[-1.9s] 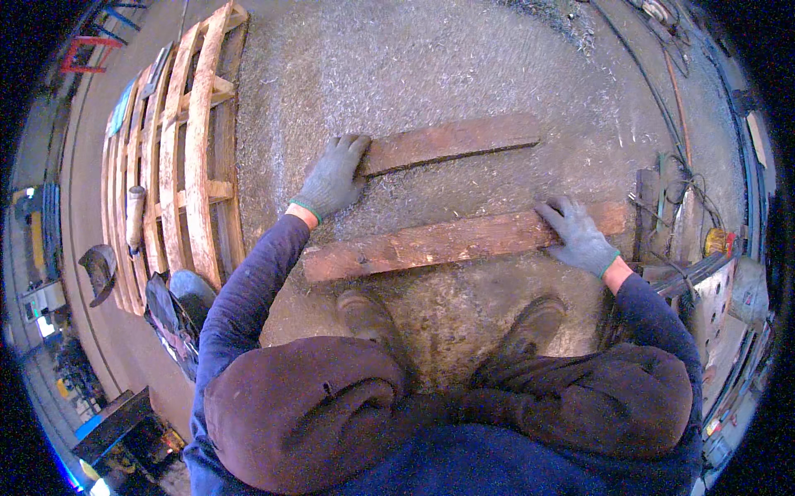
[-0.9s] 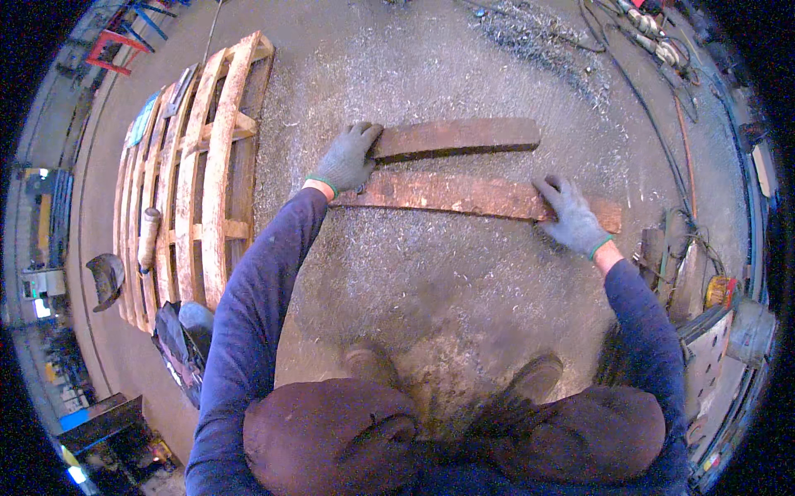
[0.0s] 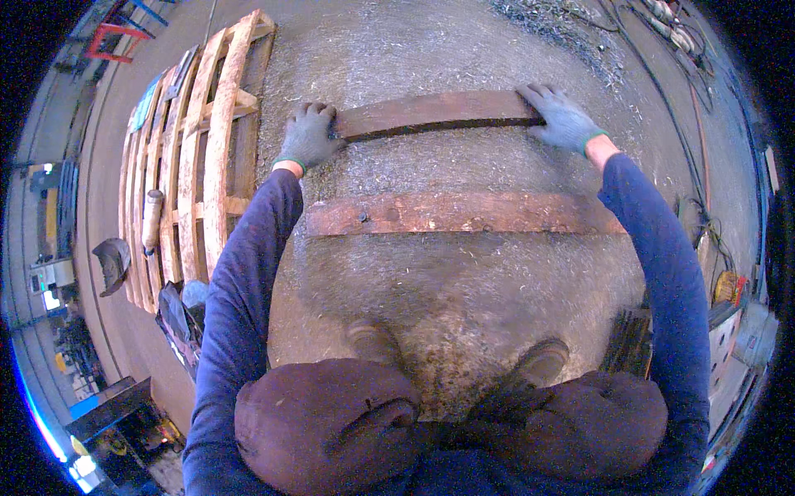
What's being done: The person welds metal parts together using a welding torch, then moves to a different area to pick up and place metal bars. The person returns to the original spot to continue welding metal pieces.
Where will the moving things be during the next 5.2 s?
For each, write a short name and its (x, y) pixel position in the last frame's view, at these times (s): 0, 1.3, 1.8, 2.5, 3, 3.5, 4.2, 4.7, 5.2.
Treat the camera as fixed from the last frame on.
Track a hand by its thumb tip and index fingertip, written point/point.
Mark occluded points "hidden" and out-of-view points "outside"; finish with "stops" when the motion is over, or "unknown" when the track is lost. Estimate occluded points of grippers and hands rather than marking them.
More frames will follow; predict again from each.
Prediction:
short dark wooden plank: (435, 110) (469, 120) stops
left hand: (346, 137)/(336, 109) outside (101, 329)/(125, 348) (234, 491)/(217, 460) unknown
right hand: (541, 124)/(531, 87) outside outside outside outside outside outside outside outside

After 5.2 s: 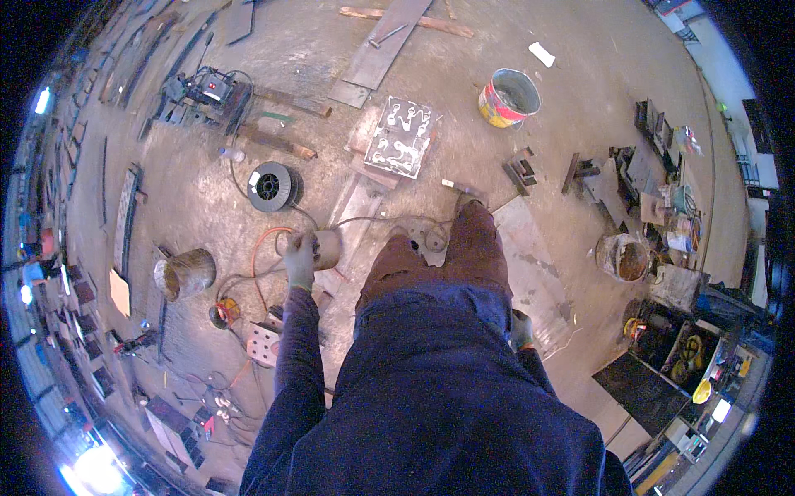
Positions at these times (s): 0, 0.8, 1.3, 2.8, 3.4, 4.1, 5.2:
left hand: (310, 234)/(316, 237) (381, 278)/(387, 285) (440, 234)/(441, 244) (432, 283)/(445, 283) (437, 188)/(444, 182) (419, 193)/(423, 187) (408, 183)/(417, 185)
right hand: (504, 313)/(502, 314) (554, 221)/(550, 224) (577, 245)/(580, 244) (450, 38)/(451, 49) (423, 88)/(424, 95) (404, 99)/(406, 98) (403, 101)/(405, 101)

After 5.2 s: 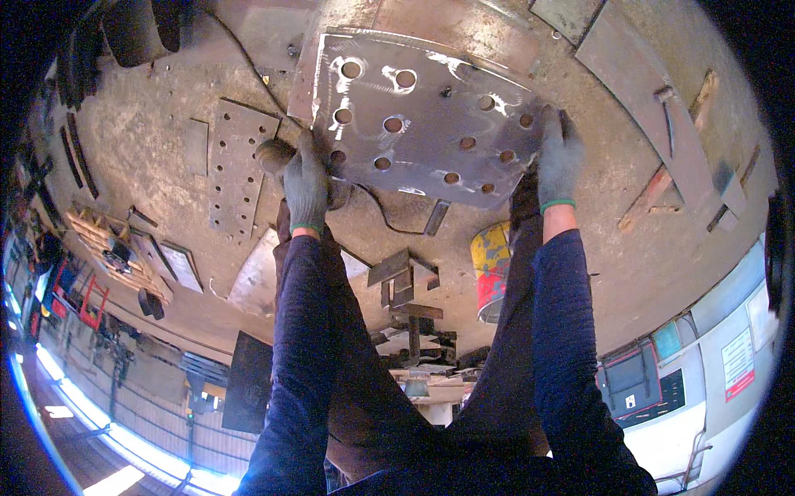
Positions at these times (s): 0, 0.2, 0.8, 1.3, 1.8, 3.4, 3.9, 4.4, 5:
stack of drilled steel plates: (429, 120) (428, 120) (422, 130) (419, 134) (406, 145) (425, 122) stops
welding electrode holder with rod: (436, 217) (436, 217) (436, 217) (436, 217) (436, 217) (436, 217) (436, 217) (451, 196) (478, 208)
dark handheld welding shield: (143, 27) (143, 27) (143, 27) (143, 27) (143, 27) (143, 27) (143, 27) (143, 27) (145, 11)
left hand: (305, 132)/(317, 141) (303, 126)/(327, 140) (282, 135)/(299, 134) (284, 132)/(295, 119) (321, 131)/(305, 135) (459, 80)/(454, 36) (465, 85)/(480, 53) (398, 85)/(430, 87) (128, 69)/(142, 63)
right hand: (551, 111)/(550, 108) (551, 112)/(551, 109) (548, 118)/(549, 116) (543, 122)/(546, 121) (522, 68)/(551, 60) unknown

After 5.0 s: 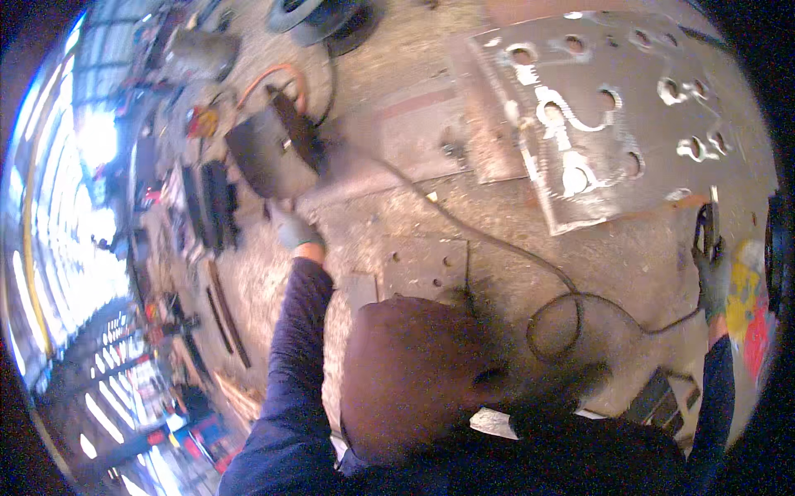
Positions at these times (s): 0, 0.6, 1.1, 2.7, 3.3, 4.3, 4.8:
welding electrode holder with rod: (709, 231) (736, 357) (655, 396) (621, 388) (622, 392) (626, 396) (624, 386)
dark handheld welding shield: (273, 149) (269, 155) (235, 87) outside outside (599, 51) hidden
left hand: (267, 208)/(284, 210) (269, 183)/(275, 186) (228, 176)/(207, 169) (492, 47)/(478, 29) (569, 51)/(546, 33) (631, 70)/(614, 34) outside
right hand: (691, 245)/(700, 231) (711, 358)/(715, 353) (607, 365)/(616, 359) (570, 372)/(578, 364) (574, 370)/(582, 366) (580, 372)/(585, 370) (575, 369)/(584, 362)

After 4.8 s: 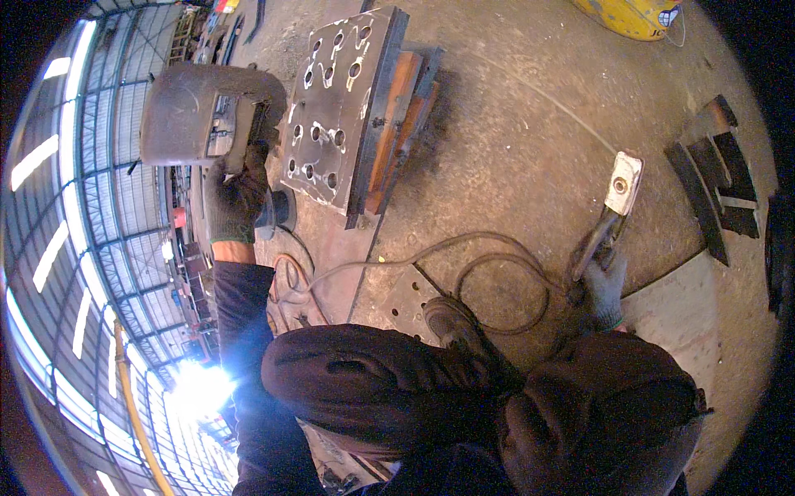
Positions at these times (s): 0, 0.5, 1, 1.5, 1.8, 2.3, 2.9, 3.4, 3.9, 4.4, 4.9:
welding electrode holder with rod: (611, 216) (612, 223) (578, 252) (560, 248) (562, 247) (552, 254) (554, 254) (557, 252) (557, 249) (562, 245) (543, 237)
dark handheld welding shield: (214, 115) (229, 147) (229, 107) (237, 61) (233, 64) (235, 63) (256, 63) (277, 64) (282, 66) (287, 62) (288, 62)
left hand: (243, 159)/(257, 143) (279, 175)/(288, 171) (255, 135)/(282, 141) (280, 85)/(311, 102) (286, 77)/(312, 93) (289, 83)/(313, 97) (324, 92)/(322, 103) (342, 121)/(332, 96) (342, 119)/(346, 94) (349, 112)/(348, 101) (352, 112)/(344, 108)
right hand: (582, 260)/(585, 246) (579, 264)/(578, 256) (568, 274)/(572, 265) (546, 285)/(549, 266) (544, 289)/(545, 269) (536, 294)/(538, 280) (537, 293)/(537, 279) (538, 291)/(539, 273) (531, 292)/(534, 273) (532, 290)/(534, 272) (528, 289)/(530, 268)

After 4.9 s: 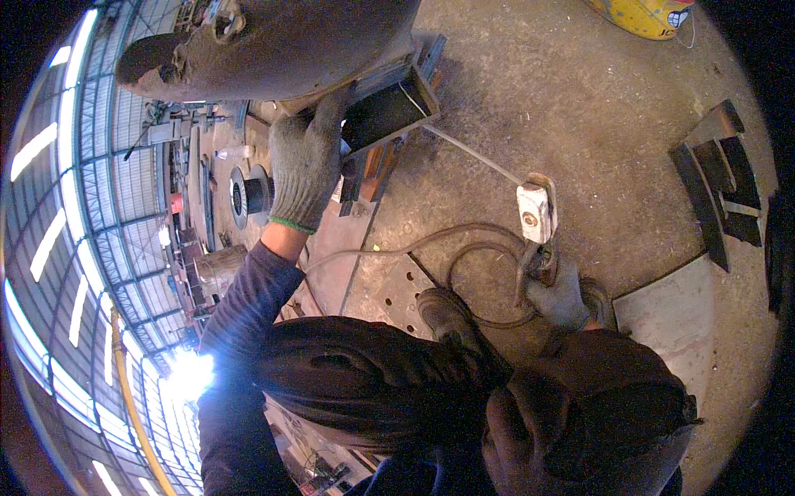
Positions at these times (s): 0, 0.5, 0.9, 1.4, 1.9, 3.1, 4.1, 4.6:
welding electrode holder with rod: (538, 232) (574, 234) (560, 227) (547, 244) (534, 260) (528, 257) (524, 255) (522, 255)
dark handheld welding shield: (280, 50) (228, 60) (246, 56) (246, 61) (207, 61) (249, 60) (229, 64) (245, 64)
left hand: (344, 100)/(336, 97) (291, 77)/(302, 86) (315, 82)/(324, 92) (332, 91)/(326, 92) (313, 113)/(288, 66) (332, 83)/(334, 103) (304, 70)/(312, 81) (324, 83)/(326, 87)
right hand: (521, 284)/(524, 262) (541, 277)/(546, 262) (538, 278)/(536, 261) (516, 271)/(520, 244) (528, 287)/(538, 258) (522, 283)/(532, 256) stops

